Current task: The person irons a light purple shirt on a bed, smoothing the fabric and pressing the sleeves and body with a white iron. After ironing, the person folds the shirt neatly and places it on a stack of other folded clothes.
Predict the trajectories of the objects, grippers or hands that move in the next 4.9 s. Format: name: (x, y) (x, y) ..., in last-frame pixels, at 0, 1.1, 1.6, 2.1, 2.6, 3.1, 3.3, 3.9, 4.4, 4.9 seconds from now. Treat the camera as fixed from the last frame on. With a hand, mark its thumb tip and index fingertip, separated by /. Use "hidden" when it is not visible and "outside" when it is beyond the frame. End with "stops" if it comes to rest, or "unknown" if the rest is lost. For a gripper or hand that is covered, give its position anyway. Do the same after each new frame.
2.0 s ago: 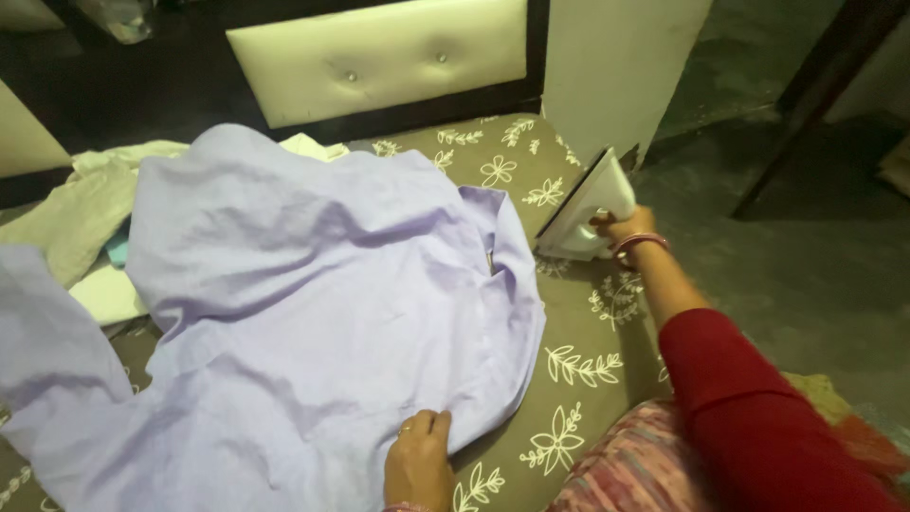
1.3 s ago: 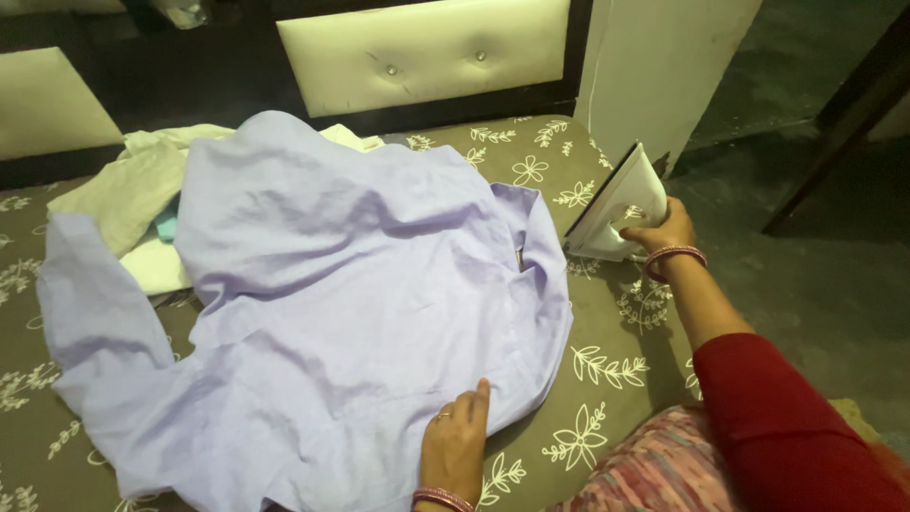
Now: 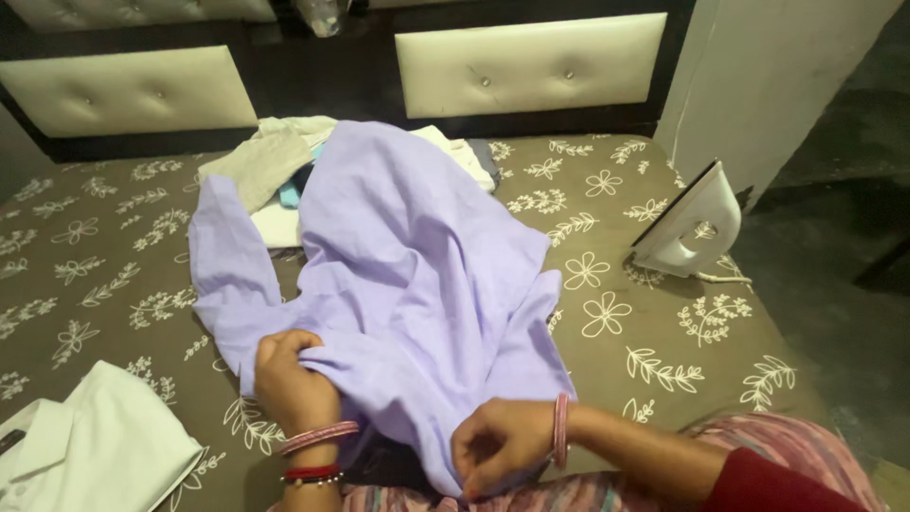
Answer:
light purple shirt: (405, 299) (398, 299) (427, 276) (419, 268) (444, 344) (332, 108) (347, 111) (408, 256) (401, 263) (412, 257)
left hand: (314, 353)/(316, 346) (334, 419)/(326, 389) (360, 312)/(341, 271) (255, 243)/(240, 188) (282, 254)/(282, 256) (214, 162)/(199, 153) (196, 173)/(170, 153) (325, 380)/(296, 364) (299, 404)/(262, 388) (328, 403)/(276, 397)
right hand: (479, 489)/(475, 484) (521, 249)/(534, 237) (586, 185)/(594, 185) (691, 110)/(686, 109) (548, 189)/(536, 187) (573, 86)/(566, 80) (592, 82)/(586, 78) (576, 316)/(574, 297) (582, 313)/(581, 292) (549, 317)/(543, 297)

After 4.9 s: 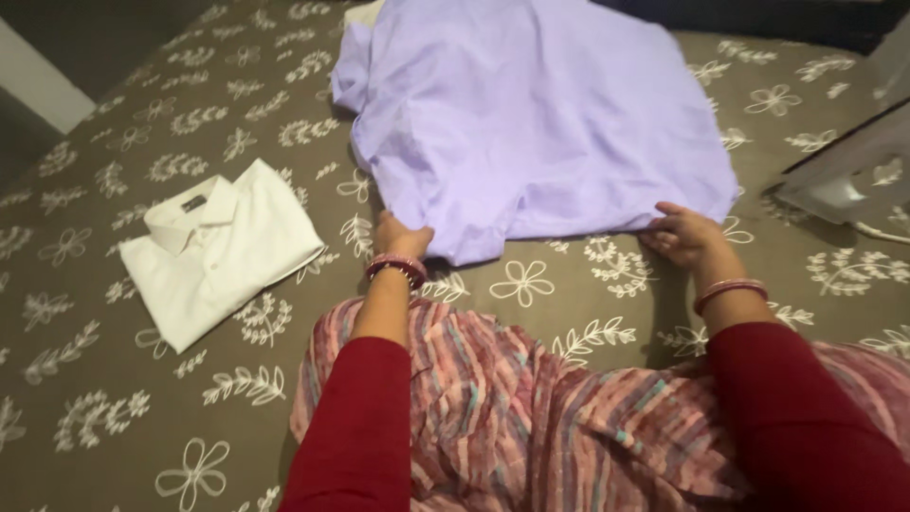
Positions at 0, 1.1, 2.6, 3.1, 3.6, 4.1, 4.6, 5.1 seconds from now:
left hand: (431, 231)/(389, 216) (446, 199)/(425, 164) (483, 225)/(487, 220) (482, 228)/(486, 225) (482, 234)/(485, 223) (480, 228)/(485, 225) (478, 226)/(484, 227) (466, 211)/(474, 209)
right hand: (654, 220)/(653, 200) (629, 194)/(639, 159) (623, 225)/(617, 213) (642, 218)/(635, 208) (642, 217)/(633, 207) (644, 222)/(634, 211) (646, 221)/(634, 217) (677, 215)/(674, 217)

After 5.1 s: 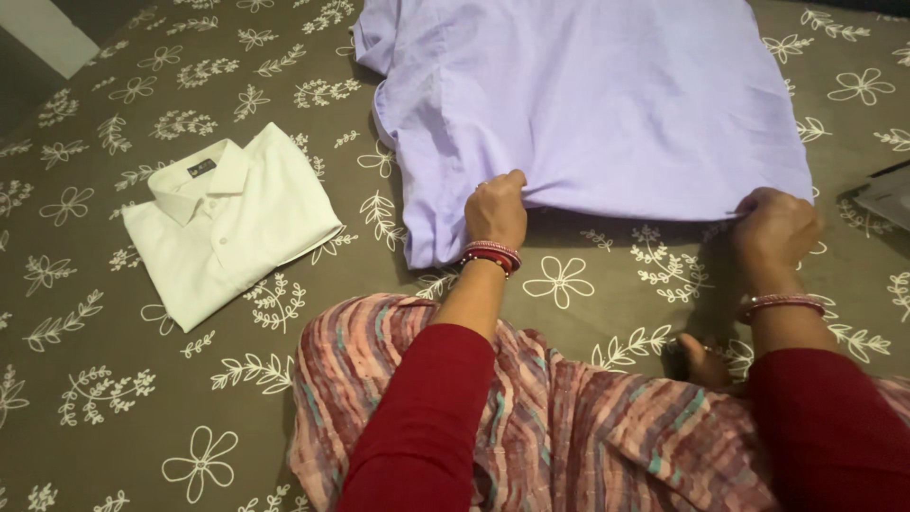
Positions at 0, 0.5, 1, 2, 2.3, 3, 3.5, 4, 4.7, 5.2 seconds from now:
light purple shirt: (583, 100) (587, 114) (580, 117) (589, 86) (586, 96) (591, 109) (584, 121) (589, 115) (584, 97) (562, 77)
left hand: (512, 190)/(521, 188) (508, 209)/(509, 206) (527, 215)/(528, 210) (456, 164)/(457, 150) (462, 203)/(462, 204) (443, 210)/(399, 207) (430, 220)/(408, 239) (430, 232)/(413, 242) (410, 156)/(417, 171) (384, 116)/(408, 120)
right hand: (745, 212)/(741, 214) (780, 221)/(797, 212) (736, 202)/(735, 210) (755, 214)/(766, 214) (758, 205)/(769, 204) (811, 179)/(801, 183) (784, 200)/(795, 197) (773, 221)/(782, 225) (821, 160)/(811, 168) (776, 86)/(769, 100)

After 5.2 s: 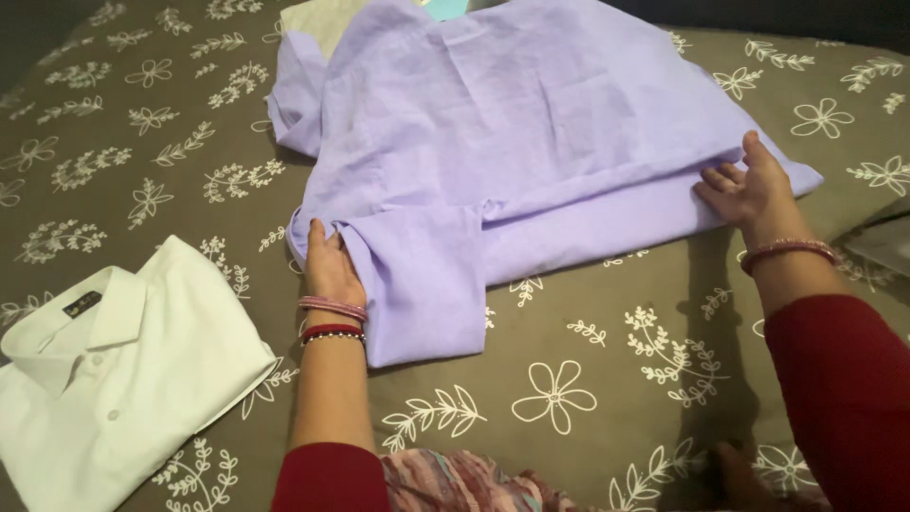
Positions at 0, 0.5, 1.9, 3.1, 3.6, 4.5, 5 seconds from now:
light purple shirt: (519, 156) (516, 163) (546, 210) (552, 211) (548, 210) (536, 226) (548, 220)
left hand: (319, 224)/(350, 222) (360, 284)/(354, 301) (427, 280)/(422, 281) (389, 256)/(407, 269) (395, 266)/(399, 283) (380, 271)/(413, 268) (389, 278)/(383, 268)
right hand: (750, 143)/(743, 154) (751, 200)/(749, 216) (529, 355)/(536, 331) (503, 398)/(521, 368) (528, 360)/(503, 325) (719, 212)/(663, 206) (756, 207)/(705, 206)

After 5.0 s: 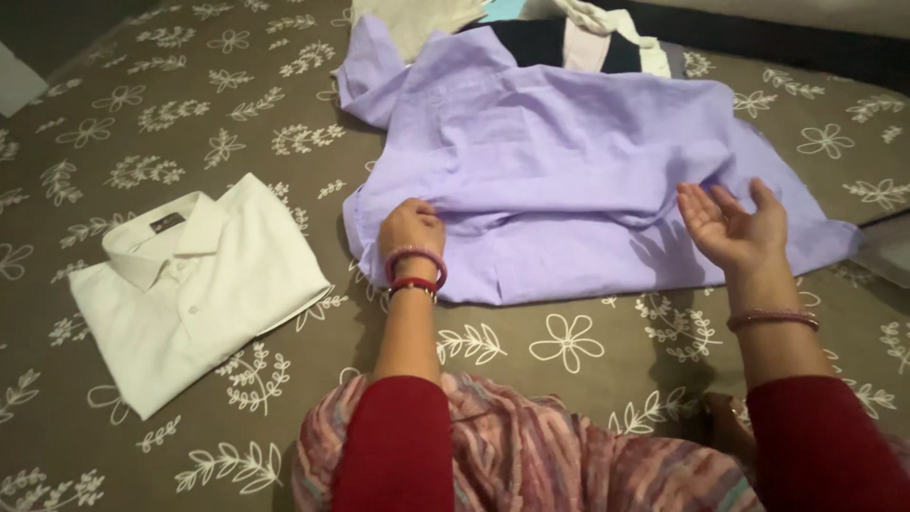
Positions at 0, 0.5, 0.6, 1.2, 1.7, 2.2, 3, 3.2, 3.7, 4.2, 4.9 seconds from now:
light purple shirt: (576, 185) (562, 178) (555, 176) (568, 177) (576, 187) (565, 183) (560, 184) (561, 181) (554, 182) (560, 182) (575, 184)
left hand: (433, 219)/(429, 211) (413, 215)/(411, 192) (409, 217)/(413, 197) (393, 234)/(397, 222) (402, 259)/(410, 245) (391, 268)/(394, 264) (513, 260)/(517, 241) (514, 260)/(517, 239) (512, 259)/(515, 238) (518, 257)/(523, 215) (509, 252)/(489, 231)
right hand: (753, 190)/(709, 191) (693, 151)/(690, 142) (679, 150)/(664, 134) (788, 93)/(788, 104) (764, 255)/(766, 249) (787, 256)/(784, 254) (787, 222)/(785, 212) (777, 219)/(768, 207) (761, 182)/(755, 167) (747, 178)/(769, 152) (840, 258)/(839, 259)

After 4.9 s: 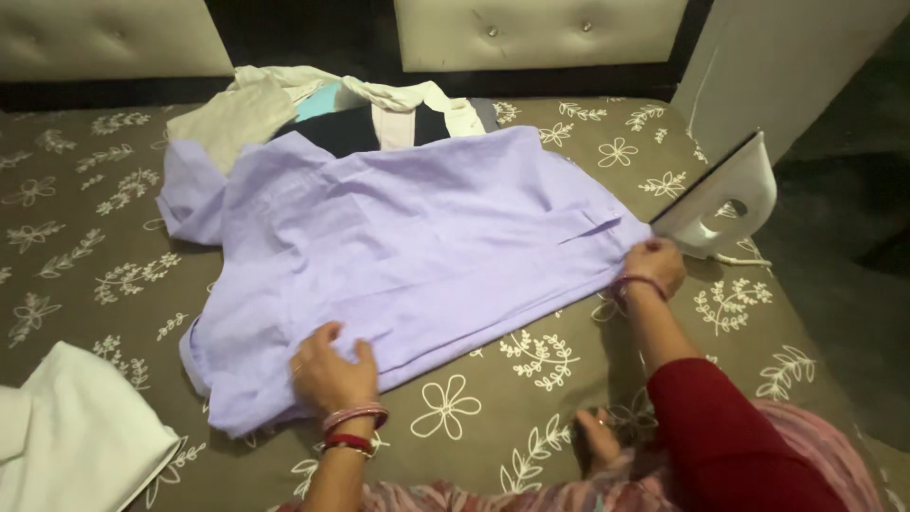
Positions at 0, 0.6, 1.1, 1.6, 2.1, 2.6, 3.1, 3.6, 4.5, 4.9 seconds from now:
light purple shirt: (405, 256) (389, 253) (397, 257) (393, 264) (419, 263) (410, 271) (400, 275) (404, 279) (414, 279) (414, 279)
left hand: (359, 345)/(334, 331) (235, 407)/(194, 416) (229, 397)/(189, 413) (283, 394)/(244, 421) (238, 417)/(211, 437) (245, 430)/(218, 453) (239, 433)/(218, 453) (241, 447)/(230, 460) (411, 361)/(382, 323) (410, 357)/(372, 321)
right hand: (639, 246)/(640, 246) (636, 244)/(658, 239) (627, 243)/(649, 235) (625, 253)/(647, 244) (654, 241)/(660, 244) (646, 273)/(657, 281) (651, 288)/(653, 277) (658, 301)/(663, 285) (485, 299)/(485, 277) (541, 288)/(552, 249)

